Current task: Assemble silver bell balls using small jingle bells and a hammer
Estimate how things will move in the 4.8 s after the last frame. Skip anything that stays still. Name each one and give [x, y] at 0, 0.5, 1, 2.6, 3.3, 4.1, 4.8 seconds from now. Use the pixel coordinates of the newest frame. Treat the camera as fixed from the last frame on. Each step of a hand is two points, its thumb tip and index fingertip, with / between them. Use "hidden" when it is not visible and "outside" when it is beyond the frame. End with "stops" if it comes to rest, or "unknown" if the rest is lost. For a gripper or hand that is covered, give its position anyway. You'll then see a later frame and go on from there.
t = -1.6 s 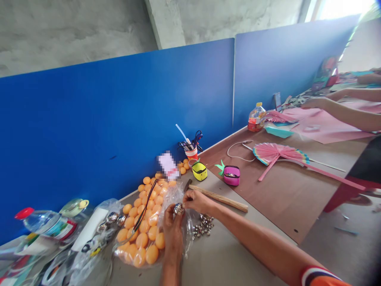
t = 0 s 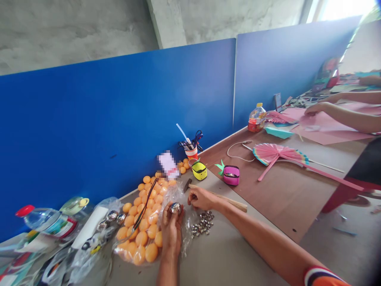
hammer with wooden handle: [215, 196] [215, 196] [215, 196] [215, 196] [214, 196] [201, 203] [202, 202]
right hand: [193, 204]/[191, 203] [183, 209]/[183, 205] [182, 210]/[181, 210] [182, 211]/[184, 210] [201, 190]/[199, 190] [189, 200]/[189, 207] [191, 199]/[192, 205]

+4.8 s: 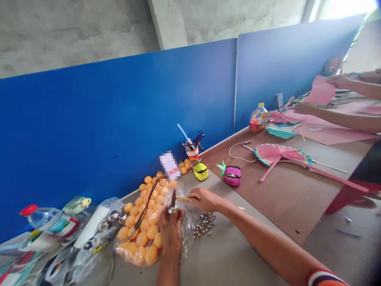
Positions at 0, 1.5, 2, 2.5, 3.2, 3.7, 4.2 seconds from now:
hammer with wooden handle: [204, 203] [215, 195] stops
left hand: [176, 207]/[170, 206] [166, 207]/[172, 208] [167, 206]/[169, 204] [170, 208]/[168, 205] [163, 207]/[169, 208] stops
right hand: [193, 199]/[193, 205] [201, 189]/[199, 190] [192, 194]/[188, 192] [190, 203]/[189, 204] [196, 222]/[190, 222] [192, 223]/[190, 226] [196, 225]/[190, 225]

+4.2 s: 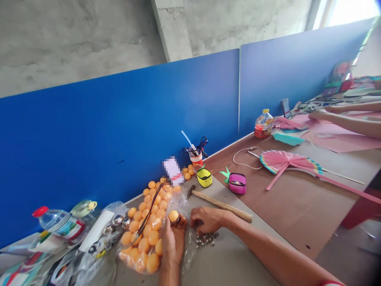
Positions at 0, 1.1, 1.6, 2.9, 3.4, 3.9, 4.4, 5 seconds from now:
orange ball partly covered with silver bells: [174, 216] [176, 216] [179, 215] [182, 216] [182, 217] [183, 217] [182, 217] [180, 216]
left hand: [169, 217]/[172, 215] [172, 215]/[175, 213] [180, 218]/[176, 212] [182, 216]/[182, 212] [183, 216]/[183, 213] [182, 215]/[182, 213] [183, 217]/[182, 212] [179, 216]/[180, 216]
right hand: [200, 234]/[193, 234] [193, 213]/[192, 211] [188, 217]/[188, 215] [188, 221]/[187, 219] [187, 221]/[187, 219] [188, 221]/[188, 218] [189, 220]/[189, 218] [200, 217]/[196, 217]

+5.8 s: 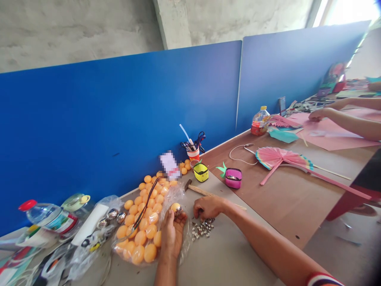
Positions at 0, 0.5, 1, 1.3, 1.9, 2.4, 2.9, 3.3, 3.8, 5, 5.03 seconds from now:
right hand: [203, 221]/[197, 223] [198, 212]/[197, 216] [190, 209]/[189, 207] [186, 209]/[186, 208] [185, 211]/[185, 211] [186, 211]/[185, 211] [186, 212]/[185, 212] [185, 212]/[185, 212] [184, 213]/[184, 212] [202, 216]/[194, 215] [202, 215]/[194, 215]

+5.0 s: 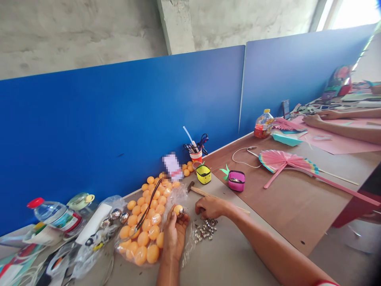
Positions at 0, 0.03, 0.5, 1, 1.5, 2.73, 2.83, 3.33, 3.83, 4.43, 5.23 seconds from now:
right hand: [204, 218]/[197, 217] [204, 218]/[197, 217] [204, 217]/[198, 220] [201, 213]/[197, 216] [199, 219]/[197, 220] [185, 214]/[186, 213] [185, 214]/[186, 212] [186, 214]/[186, 213] [185, 215]/[187, 212] [201, 216]/[196, 215] [197, 211]/[192, 213]

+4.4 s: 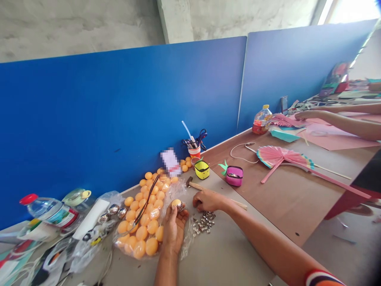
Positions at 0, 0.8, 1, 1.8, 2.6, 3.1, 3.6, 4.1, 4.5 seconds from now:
right hand: [199, 211]/[194, 210] [195, 206]/[190, 208] [193, 206]/[190, 204] [183, 204]/[186, 204] [183, 208]/[184, 208] [182, 208]/[185, 205] [192, 193]/[198, 195] [203, 209]/[200, 211] [191, 202]/[192, 200]

